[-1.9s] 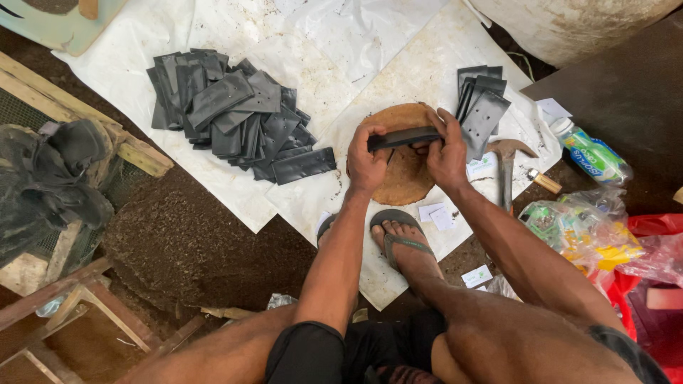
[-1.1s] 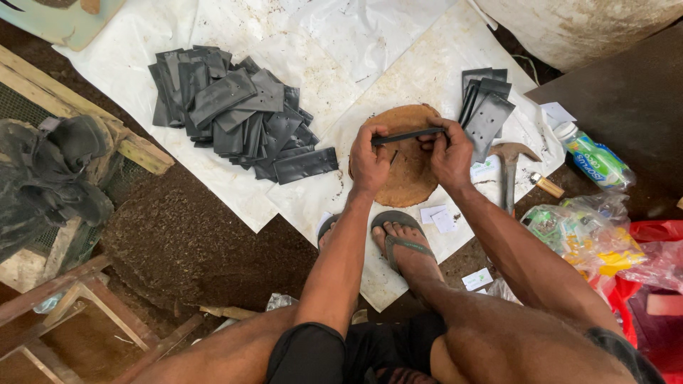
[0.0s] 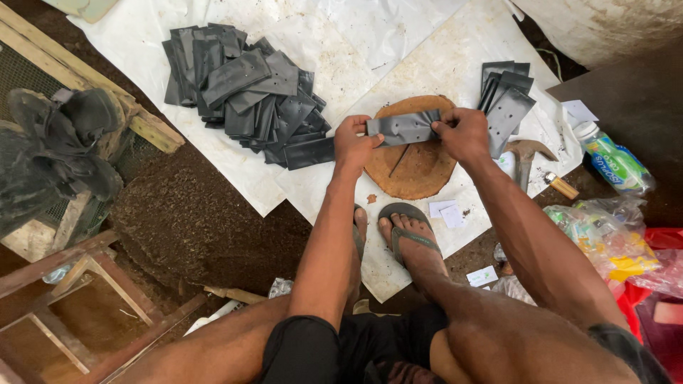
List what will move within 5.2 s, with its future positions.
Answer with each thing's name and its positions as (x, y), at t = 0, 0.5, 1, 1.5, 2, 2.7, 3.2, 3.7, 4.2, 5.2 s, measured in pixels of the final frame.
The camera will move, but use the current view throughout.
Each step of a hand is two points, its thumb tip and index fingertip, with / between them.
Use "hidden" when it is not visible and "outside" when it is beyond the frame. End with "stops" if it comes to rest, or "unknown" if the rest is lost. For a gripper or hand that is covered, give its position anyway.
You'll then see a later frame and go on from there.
long metal nail: (398, 161) (398, 161) (398, 161) (398, 161) (398, 161) (413, 134) (425, 112) (421, 112) (414, 113) (421, 122)
left hand: (381, 136)/(369, 118) (381, 134)/(363, 116) (418, 122)/(422, 111) (419, 124)/(424, 115) (429, 136)/(428, 108) (431, 139)/(433, 115) (431, 142)/(433, 116) (423, 136)/(427, 114) (421, 130)/(420, 117) (420, 126)/(420, 120)
right hand: (434, 124)/(442, 127) (429, 123)/(442, 121) (430, 123)/(447, 124) (396, 172)/(405, 173) (445, 163)/(451, 163) (459, 153)/(459, 155) (447, 123)/(446, 126) (440, 124)/(442, 126) (432, 123)/(434, 124) (513, 203)/(529, 202)

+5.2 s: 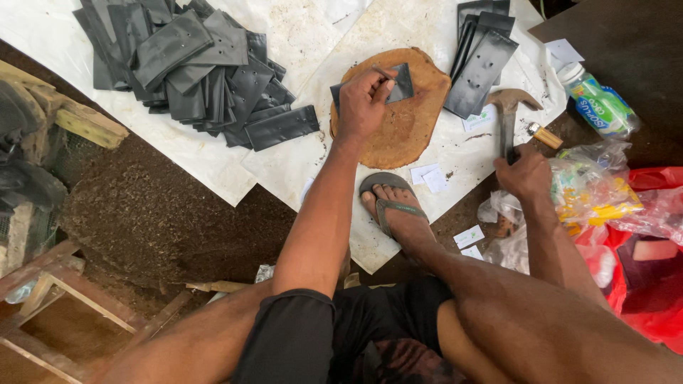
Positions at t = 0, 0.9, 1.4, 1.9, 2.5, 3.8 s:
stack of black plastic seedling bags: (374, 90) (371, 91) (370, 91) (369, 92) (370, 92) (362, 77)
claw hammer with orange and black handle: (506, 144) (551, 155) (484, 104) (474, 107) (476, 112) (430, 151)
long metal nail: (386, 81) (390, 79) (399, 75) (402, 75) (402, 77) (340, 39)
left hand: (392, 82)/(392, 75) (395, 79)/(394, 76) (397, 84)/(399, 73) (398, 82)/(401, 74) (394, 86)/(401, 77) (340, 46)/(357, 40)
right hand: (496, 156)/(513, 152) (529, 165)/(537, 159) (486, 125)/(493, 119) (473, 121)/(490, 114) (469, 132)/(484, 126) (421, 152)/(431, 164)

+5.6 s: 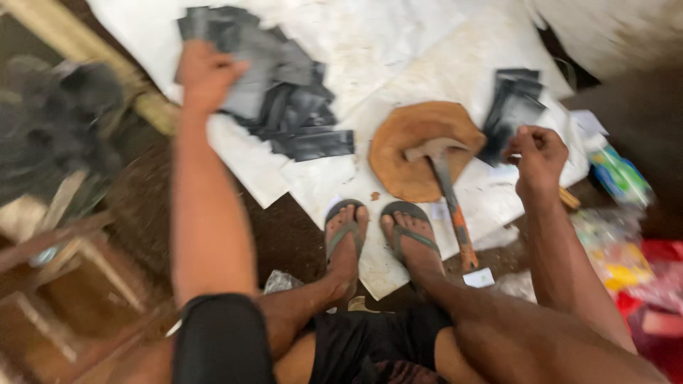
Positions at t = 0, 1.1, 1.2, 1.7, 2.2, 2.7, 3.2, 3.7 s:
stack of black plastic seedling bags: (245, 87) (227, 79) stops
stack of black plastic seedling bags: (510, 126) (548, 126) (544, 122) (445, 122) (439, 123) (437, 124) (418, 126) (411, 127)
left hand: (245, 71)/(222, 68) (476, 134)/(463, 114) (477, 136)/(465, 104) (408, 132)/(412, 116) (403, 135)/(405, 122) (403, 133)/(405, 123) (393, 135)/(388, 118) (393, 136)/(385, 119)
right hand: (521, 130)/(522, 132) (527, 125)/(543, 121) (523, 123)/(538, 116) (450, 129)/(455, 115) (454, 129)/(454, 116) (452, 127)/(450, 117) (439, 124)/(444, 118) (434, 122)/(444, 121)

